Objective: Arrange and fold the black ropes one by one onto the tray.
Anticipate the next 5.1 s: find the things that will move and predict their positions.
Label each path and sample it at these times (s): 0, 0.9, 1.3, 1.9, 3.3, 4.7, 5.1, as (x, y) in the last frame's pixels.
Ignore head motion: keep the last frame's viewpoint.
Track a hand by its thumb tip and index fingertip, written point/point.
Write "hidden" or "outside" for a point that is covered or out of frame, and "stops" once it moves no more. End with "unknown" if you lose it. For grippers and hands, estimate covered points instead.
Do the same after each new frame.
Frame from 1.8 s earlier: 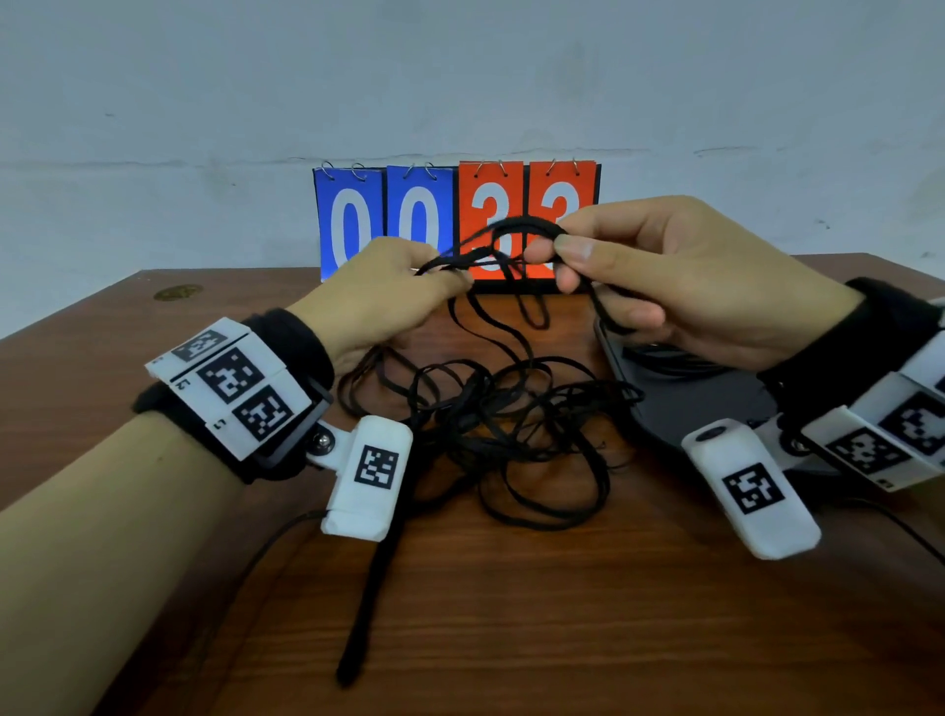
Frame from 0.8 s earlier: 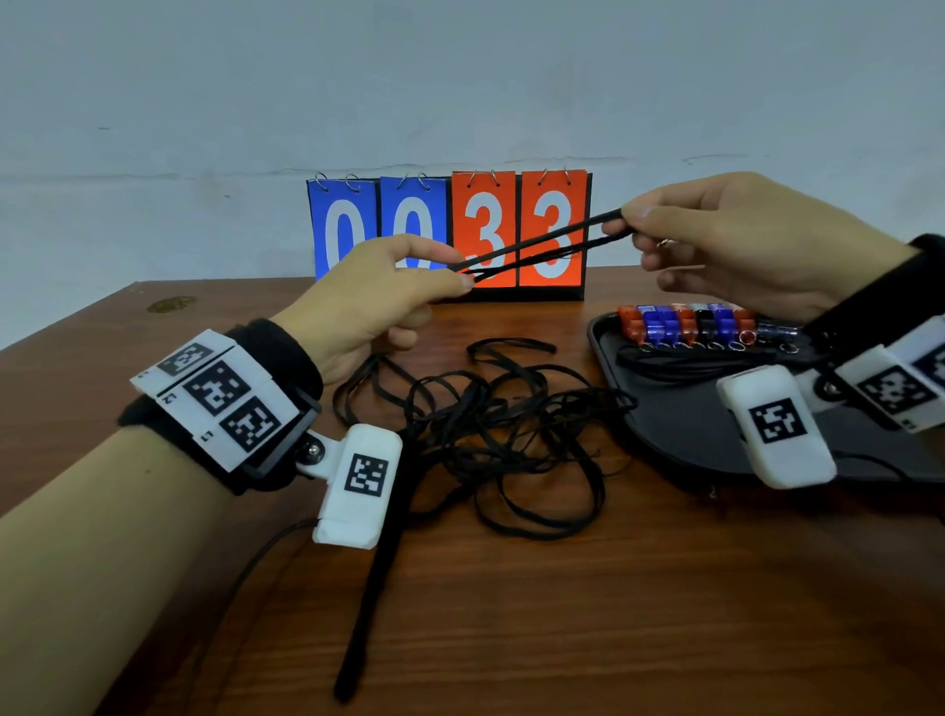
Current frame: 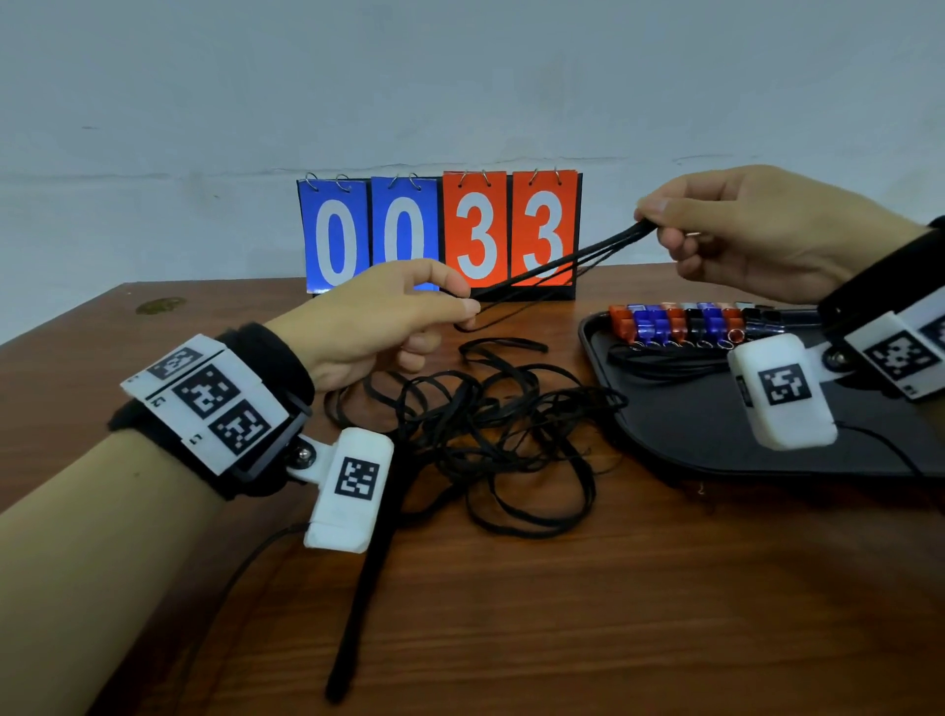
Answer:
black rope: (570, 260) (705, 288) (726, 341) (705, 370) hidden hidden hidden
black rope: hidden hidden hidden hidden (556, 348) (584, 250) (554, 307)
tangled pile of black ropes: (472, 425) (472, 425) (472, 425) (472, 425) (503, 432) (478, 402) (473, 393)
left hand: (474, 309)/(468, 301) (494, 348)/(516, 371) (499, 408)/(504, 450) (498, 387)/(518, 413) (482, 337)/(491, 356) (432, 273)/(387, 309) (431, 265)/(424, 278)
right hand: (641, 209)/(634, 224) (713, 212)/(723, 257) (721, 276)/(763, 317) (651, 312)/(659, 344) (557, 337)/(530, 362) (653, 175)/(678, 207) (574, 283)/(601, 309)

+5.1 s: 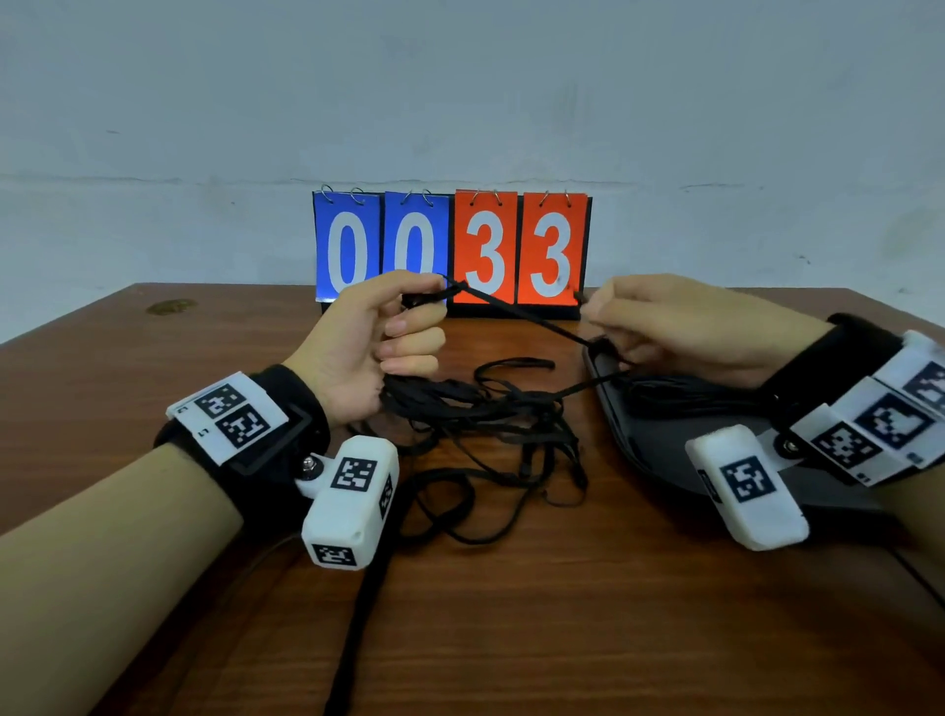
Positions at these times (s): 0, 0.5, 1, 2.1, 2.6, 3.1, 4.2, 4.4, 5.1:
black rope: (558, 329) (558, 360) (556, 280) (542, 369) (559, 282) (600, 272) (629, 247) (611, 270) (560, 309)
tangled pile of black ropes: (475, 413) (472, 413) (472, 420) (470, 436) (479, 433) stops
left hand: (440, 283)/(432, 295) (427, 282)/(434, 281) (454, 296)/(470, 312) (467, 299)/(479, 324) (423, 262)/(485, 298) (447, 288)/(465, 311) (499, 339)/(466, 373) (493, 348)/(514, 360) (506, 372)/(518, 390)
right hand: (579, 307)/(605, 333) (565, 401)/(589, 447) (614, 223)/(622, 264) (560, 383)/(565, 423) (592, 255)/(648, 296) (603, 242)/(637, 284) (637, 210)/(622, 235) (613, 231)/(598, 266) (559, 328)/(551, 355)

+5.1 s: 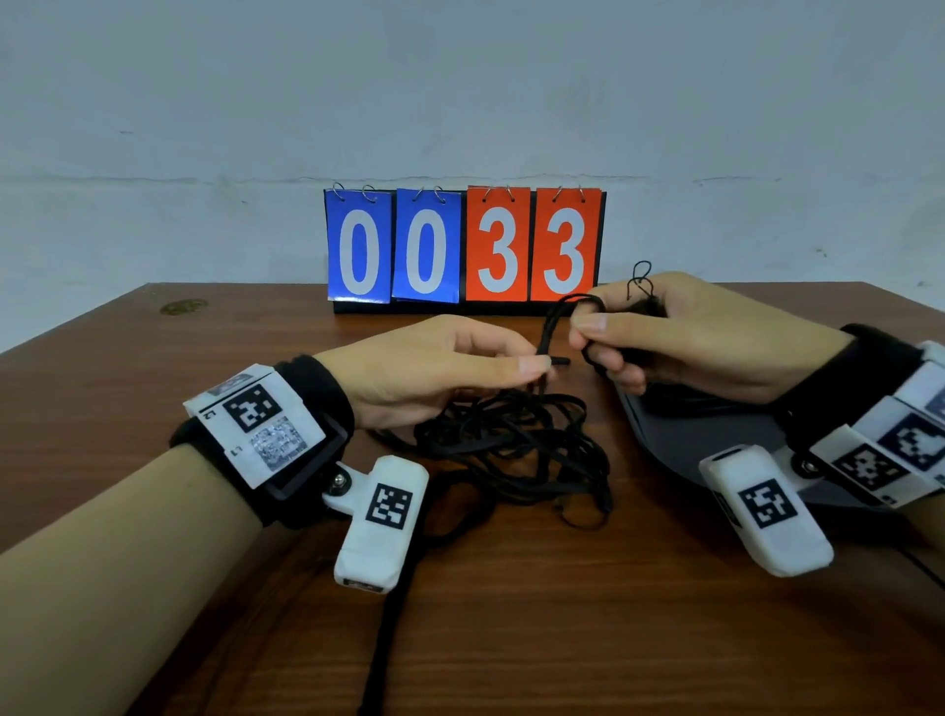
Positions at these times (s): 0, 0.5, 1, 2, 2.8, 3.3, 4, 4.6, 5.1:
black rope: (583, 307) (558, 303) (552, 312) (584, 328) (598, 326) (579, 324) (565, 315) (586, 288) (590, 281)
left hand: (527, 371)/(538, 390) (459, 266)/(450, 293) (423, 242)/(408, 269) (452, 275)/(435, 299) (463, 254)/(476, 293) (489, 309)/(524, 305) (504, 320)/(545, 324) (499, 317)/(538, 288) (501, 326)/(522, 296)
right hand: (583, 326)/(574, 354) (593, 307)/(591, 280) (602, 276)/(577, 302) (620, 245)/(589, 285) (624, 238)/(585, 274) (590, 283)/(565, 323) (586, 299)/(560, 299) (644, 246)/(645, 248) (674, 215)/(689, 221)

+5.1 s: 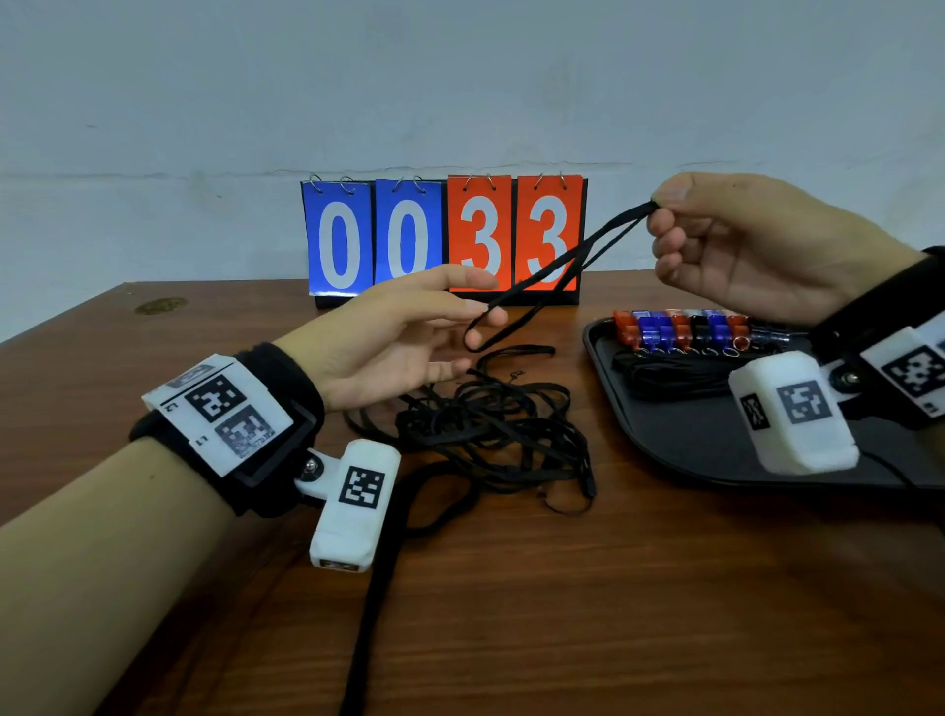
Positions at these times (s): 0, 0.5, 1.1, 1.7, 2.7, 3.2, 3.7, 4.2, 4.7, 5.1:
black rope: (570, 266) (664, 254) (703, 310) (734, 374) hidden hidden hidden hidden hidden hidden
black rope: hidden hidden hidden hidden hidden (545, 431) (561, 355) (554, 271) (529, 257) (517, 300)
left hand: (482, 314)/(502, 284) (478, 312)/(514, 292) (483, 320)/(517, 314) (483, 332)/(511, 345) (509, 387)/(534, 410) (515, 425)/(517, 441) (510, 344)/(513, 372) (459, 284)/(461, 303) (392, 256)/(383, 271) (388, 232)/(388, 254)
right hand: (651, 197)/(666, 203) (681, 186)/(686, 190) (728, 272)/(725, 285) (769, 321)/(797, 341) (639, 422)/(594, 440) (621, 404)/(579, 425) (617, 367)/(611, 409) (657, 259)/(654, 284) (670, 239)/(668, 276) (664, 256)/(658, 275)

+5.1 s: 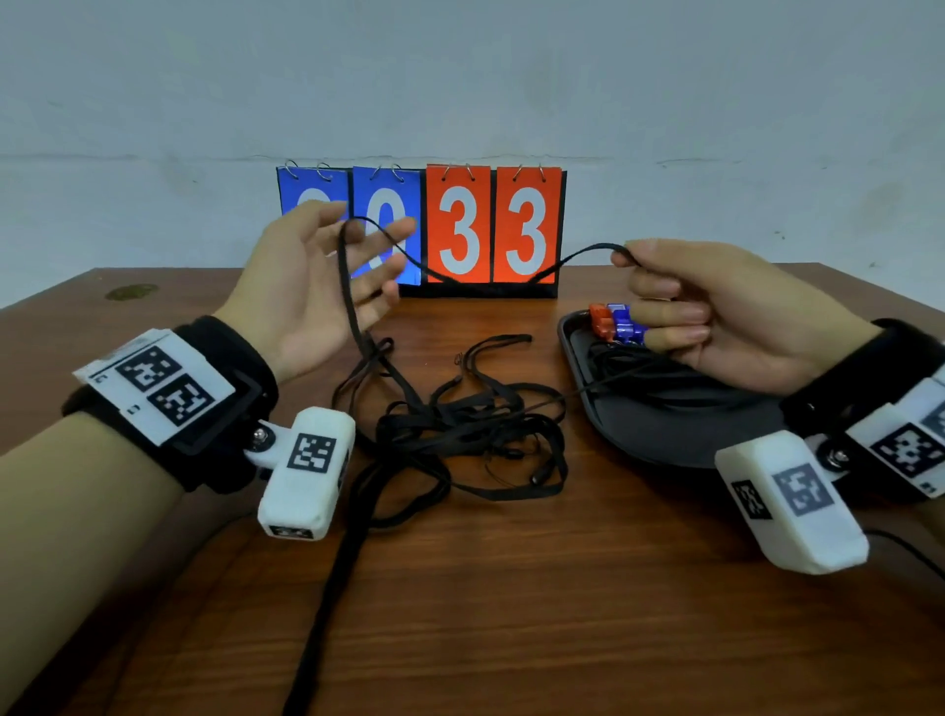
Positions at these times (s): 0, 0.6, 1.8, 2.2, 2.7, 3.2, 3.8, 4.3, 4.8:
black rope: (487, 286) (576, 322) (489, 256) (491, 238) (535, 290) (556, 273) (540, 282) (530, 308) (541, 361)
left hand: (358, 215)/(358, 238) (535, 355)/(578, 368) (313, 192)/(306, 222) (312, 199)/(304, 228) (397, 262)/(411, 265) (424, 293)/(454, 292) (487, 248)/(582, 297) (462, 253)/(507, 264) (484, 299)/(517, 320)
right hand: (633, 245)/(626, 263) (606, 319)/(562, 294) (602, 295)/(607, 286) (612, 275)/(582, 296) (637, 244)/(592, 228) (662, 206)/(633, 179) (618, 280)/(563, 260) (604, 317)/(597, 362) (603, 365)/(616, 409)

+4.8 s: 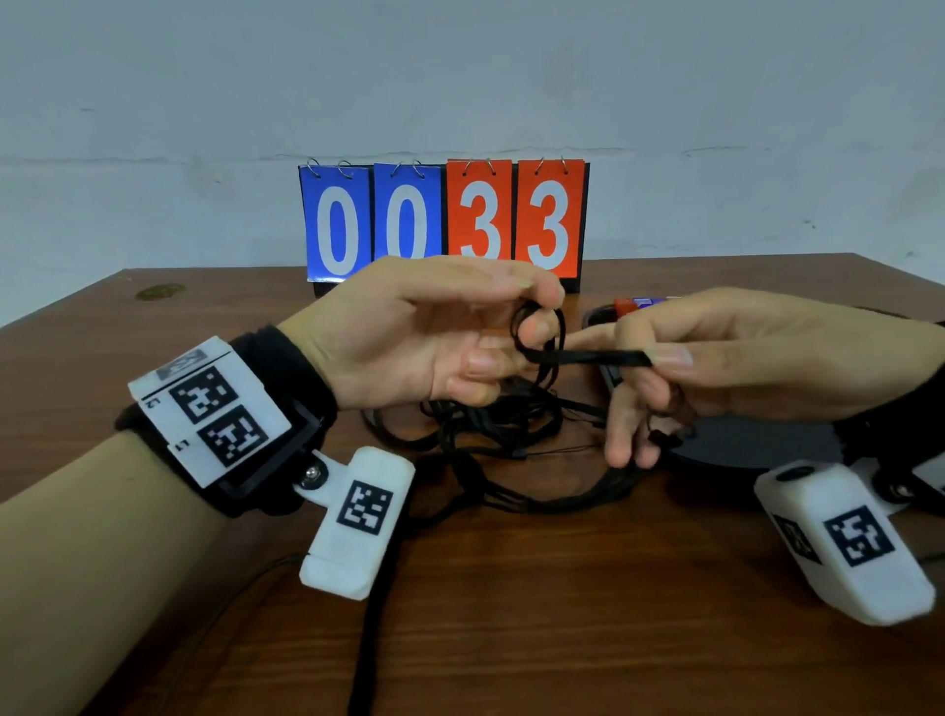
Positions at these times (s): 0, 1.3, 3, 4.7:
black rope: (576, 357) (555, 239) (611, 222) (738, 322)
tangled pile of black ropes: (490, 428) (490, 428) (490, 428) (501, 450)
left hand: (516, 294)/(550, 315) (424, 196)/(441, 170) (459, 238)/(503, 221) (522, 432)/(567, 424)
right hand: (642, 360)/(654, 406) (658, 270)/(632, 304) (723, 213)/(681, 225) (789, 272)/(788, 299)

